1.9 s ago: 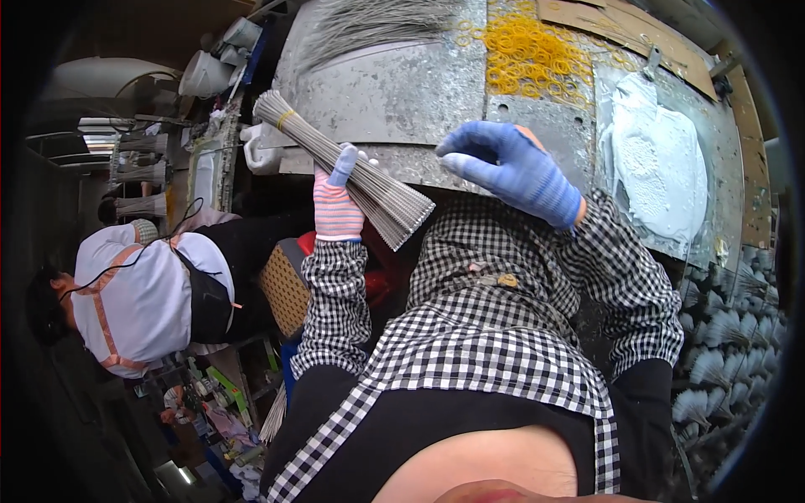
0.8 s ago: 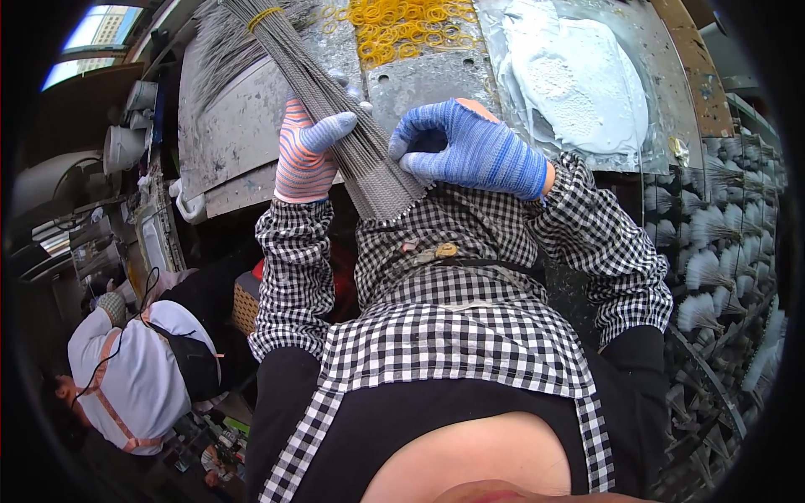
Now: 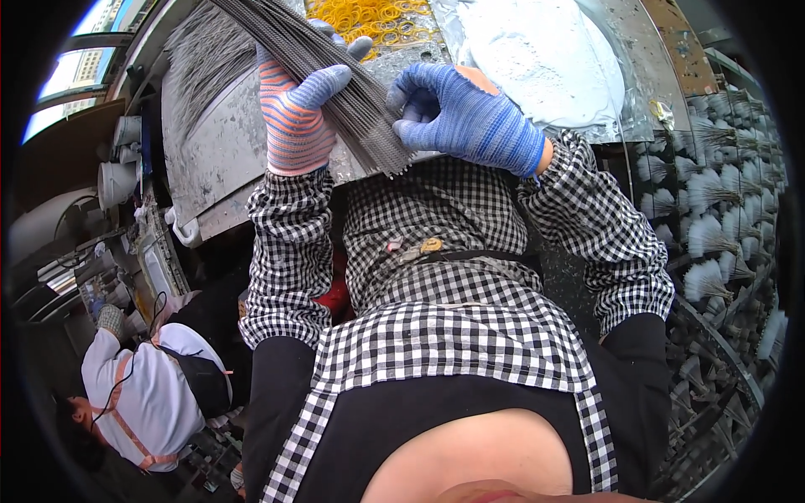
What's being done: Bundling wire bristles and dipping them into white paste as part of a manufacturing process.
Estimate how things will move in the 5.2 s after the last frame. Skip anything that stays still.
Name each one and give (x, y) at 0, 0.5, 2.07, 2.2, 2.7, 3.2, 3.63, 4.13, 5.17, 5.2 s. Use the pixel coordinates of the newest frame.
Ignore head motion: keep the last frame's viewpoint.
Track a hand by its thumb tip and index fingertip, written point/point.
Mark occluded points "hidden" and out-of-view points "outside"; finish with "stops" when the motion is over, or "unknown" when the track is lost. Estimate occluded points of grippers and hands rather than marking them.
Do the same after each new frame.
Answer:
grey wire bundle tied with a yellow rubber band: (314, 60) (324, 49) (342, 42) (343, 40) (483, 34) (659, 44) (643, 31) (645, 24) hidden hidden
left hand: (347, 74)/(310, 26) (352, 64)/(319, 14) (350, 81)/outside (349, 63)/outside outside (547, 8)/outside outside outside (544, 23)/outside outside
right hand: (403, 130)/(401, 108) (406, 111)/(409, 86) (418, 121)/(414, 110) (421, 117)/(419, 104) (502, 70)/(501, 51) (517, 50)/(522, 47) (513, 53)/(519, 51) (514, 53)/(524, 55) unknown

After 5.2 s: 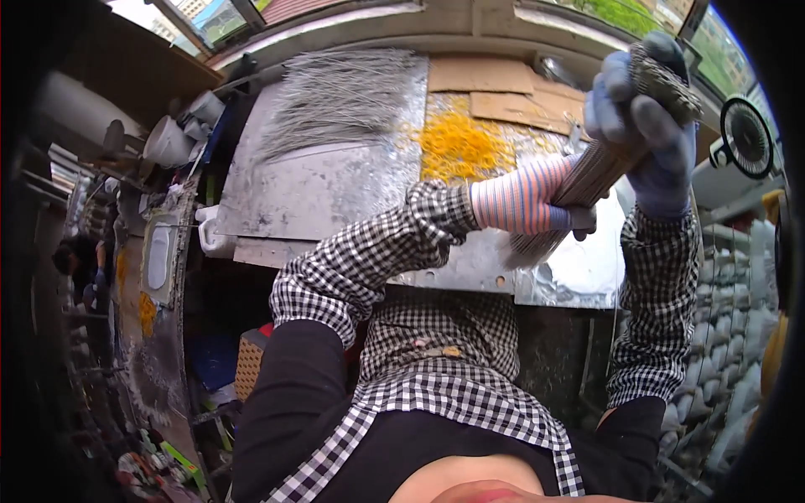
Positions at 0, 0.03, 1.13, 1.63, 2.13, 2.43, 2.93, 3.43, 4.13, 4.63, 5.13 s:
grey wire bundle tied with a yellow rubber band: (594, 174) (592, 145) (280, 41) (281, 41) outside (607, 4) (661, 56) (479, 20) stops
untied bunch of grey wire bristles: hidden hidden hidden hidden hidden hidden hidden (329, 123) (328, 121) (313, 140) (320, 135)
left hand: (587, 222)/(602, 192) (578, 203)/(590, 171) (305, 31)/(281, 35) (317, 30)/(310, 17) (494, 8)/outside (582, 48)/(569, 3) (377, 199)/(389, 157) (320, 136)/(335, 82) (322, 126)/(324, 100) (311, 151)/(313, 123) (316, 138)/(317, 123)
right hand: (681, 129)/(628, 32) (649, 93)/(613, 12) outside outside outside outside (684, 22)/(694, 20) (579, 62)/(581, 42) (430, 127)/(426, 124) (351, 100)/(347, 86) (379, 77)/(364, 74)

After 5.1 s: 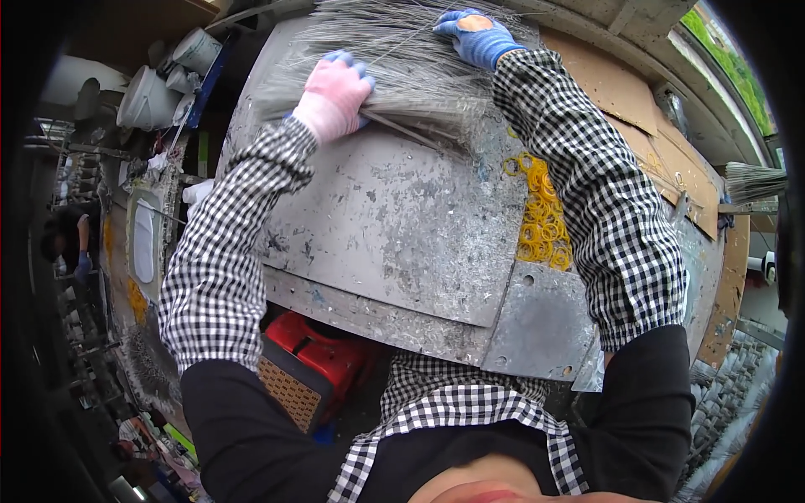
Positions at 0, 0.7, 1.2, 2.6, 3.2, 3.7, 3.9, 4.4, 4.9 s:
untied bunch of grey wire bristles: (365, 107) (349, 136) (350, 143) (524, 456) (627, 331) (596, 436) (608, 354) (580, 303) (489, 276)
left hand: (359, 111)/(363, 89) (344, 143)/(378, 81) (344, 154)/(343, 130) (572, 345)/(604, 285) (637, 359)/(641, 349) (636, 358)/(669, 359) (620, 385)/(659, 350) (631, 400)/(662, 358) (531, 325)/(529, 318)
right hand: (458, 36)/(435, 26) (376, 56)/(379, 50) (398, 36)/(396, 35) unknown

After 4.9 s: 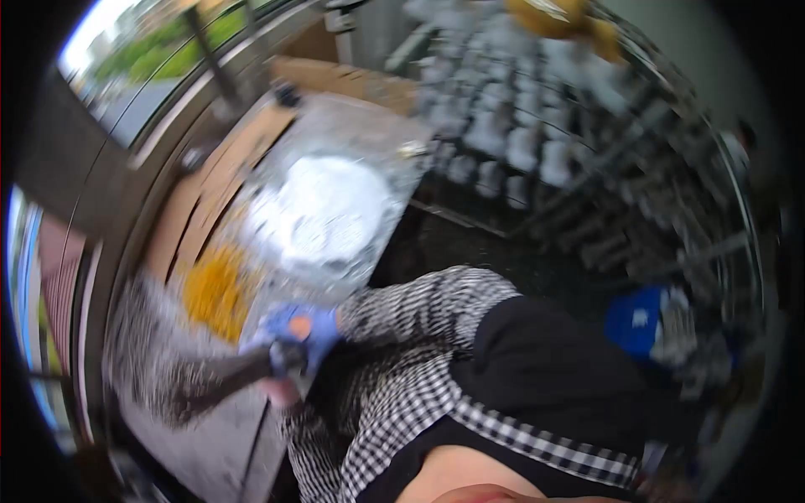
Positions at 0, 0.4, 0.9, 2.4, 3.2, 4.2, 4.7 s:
untied bunch of grey wire bristles: (233, 373) (236, 409) (288, 410) (291, 404) (269, 406) (258, 398) (252, 397)
left hand: (276, 347)/(273, 347) (239, 376)/(232, 340) (337, 400)/(331, 383) (337, 392)/(327, 380) (281, 412)/(250, 462) (269, 414)/(245, 445) (266, 435)/(243, 435)
right hand: (314, 375)/(259, 336) (276, 422)/(216, 379) (352, 411)/(347, 411) (353, 398)/(353, 397) (361, 374)/(345, 370) (354, 374)/(334, 365) (352, 372)/(329, 364)

